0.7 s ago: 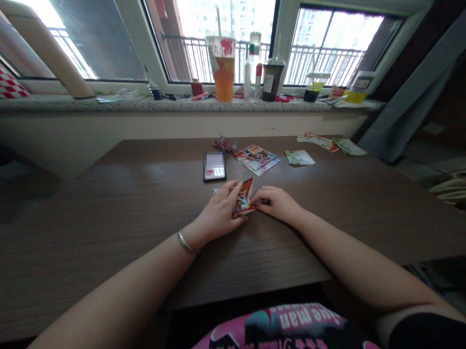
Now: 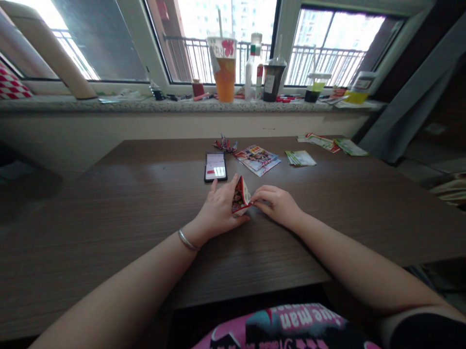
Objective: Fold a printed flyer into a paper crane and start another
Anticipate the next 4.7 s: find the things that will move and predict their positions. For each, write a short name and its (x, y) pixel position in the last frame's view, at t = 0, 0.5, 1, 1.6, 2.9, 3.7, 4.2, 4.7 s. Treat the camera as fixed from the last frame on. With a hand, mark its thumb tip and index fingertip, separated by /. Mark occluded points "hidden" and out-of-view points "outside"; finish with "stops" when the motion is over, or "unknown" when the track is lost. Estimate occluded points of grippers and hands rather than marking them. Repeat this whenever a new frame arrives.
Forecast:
left hand: (247, 218)/(240, 175) (244, 213)/(242, 178) (241, 215)/(248, 201) (240, 215)/(246, 208) (241, 211)/(244, 181) (240, 203)/(244, 191) (242, 201)/(245, 197) (247, 203)/(248, 193)
right hand: (254, 203)/(251, 205) (255, 201)/(252, 203) (259, 201)/(255, 202) (256, 204)/(254, 204) (256, 204)/(251, 207) (254, 201)/(251, 194) stops

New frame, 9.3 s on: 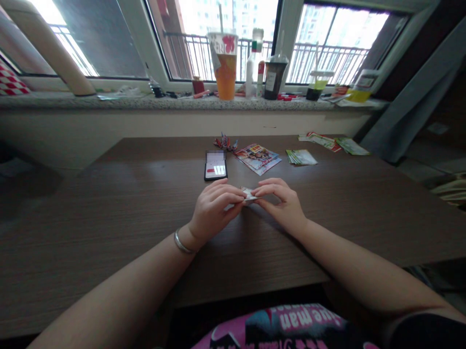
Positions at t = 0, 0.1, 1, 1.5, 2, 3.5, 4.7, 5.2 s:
left hand: (245, 204)/(243, 204) (244, 204)/(243, 204) (246, 204)/(246, 204) (246, 203)/(248, 204) (248, 203)/(248, 207) (241, 202)/(241, 206) (240, 200)/(243, 203) (237, 192)/(236, 185)
right hand: (256, 199)/(255, 198) (255, 200)/(255, 201) (254, 203)/(253, 204) (255, 203)/(252, 205) (255, 204)/(253, 204) (263, 196)/(261, 195) (255, 201)/(254, 198) (263, 192)/(262, 193)

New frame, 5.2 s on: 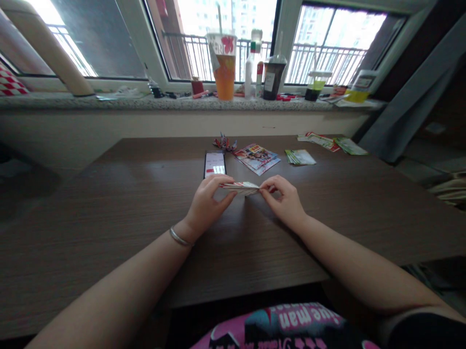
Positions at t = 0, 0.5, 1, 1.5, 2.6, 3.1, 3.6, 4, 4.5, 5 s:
partly folded printed flyer: (242, 188) (247, 191) (248, 185) (253, 178) (246, 181) (247, 184) (248, 183) (250, 186) (250, 188) (248, 182)
left hand: (236, 191)/(235, 184) (240, 196)/(240, 190) (242, 197)/(230, 172) (239, 195)/(225, 172) (236, 190)/(232, 199) (244, 191)/(241, 189) (240, 190)/(241, 193) (246, 200)/(246, 192) (244, 196)/(245, 203) (240, 194)/(239, 199)
right hand: (262, 191)/(261, 192) (257, 195)/(254, 193) (260, 185)/(264, 184) (266, 181)/(271, 181) (257, 189)/(263, 191) (251, 194)/(252, 188) (251, 194)/(251, 188) (247, 199)/(248, 191) (249, 198)/(248, 199) (252, 192)/(254, 195)

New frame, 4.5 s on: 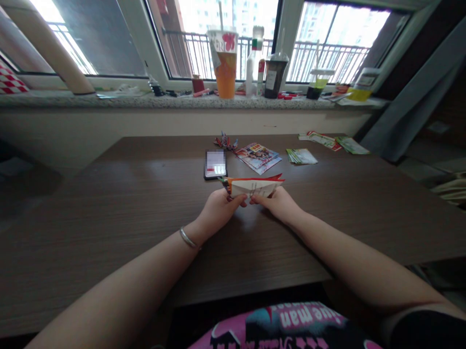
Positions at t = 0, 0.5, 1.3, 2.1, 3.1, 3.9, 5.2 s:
left hand: (245, 195)/(246, 203) (241, 193)/(241, 199) (233, 186)/(230, 188) (242, 189)/(239, 185) (247, 194)/(242, 187) (251, 197)/(248, 193) (253, 205)/(251, 195)
right hand: (250, 198)/(250, 198) (254, 191)/(255, 195) (263, 183)/(266, 185) (256, 188)/(260, 188) (251, 195)/(254, 187) (249, 196)/(253, 196) (247, 202)/(247, 197)

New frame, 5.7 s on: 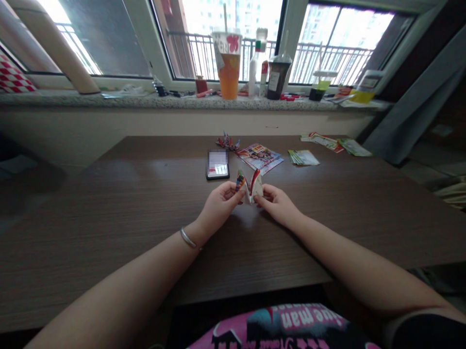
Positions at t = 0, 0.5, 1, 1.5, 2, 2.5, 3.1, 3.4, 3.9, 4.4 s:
partly folded printed flyer: (250, 189) (250, 195) (250, 200) (251, 202) (249, 204) (248, 206) (249, 206) (249, 207) (254, 206) (252, 205)
left hand: (249, 192)/(245, 193) (251, 196)/(249, 192) (252, 198)/(248, 193) (253, 197)/(248, 195) (251, 198)/(249, 197) (250, 200)/(248, 200) (251, 199)/(246, 195) (252, 199)/(247, 194) (257, 210)/(252, 190) (253, 203)/(251, 190)
right hand: (251, 196)/(253, 198) (252, 198)/(254, 198) (254, 195)/(255, 194) (254, 197)/(255, 195) (253, 197)/(255, 197) (250, 201)/(252, 201) (251, 198)/(254, 198) (251, 198)/(252, 197) (254, 193)/(257, 192) (253, 193)/(259, 191)

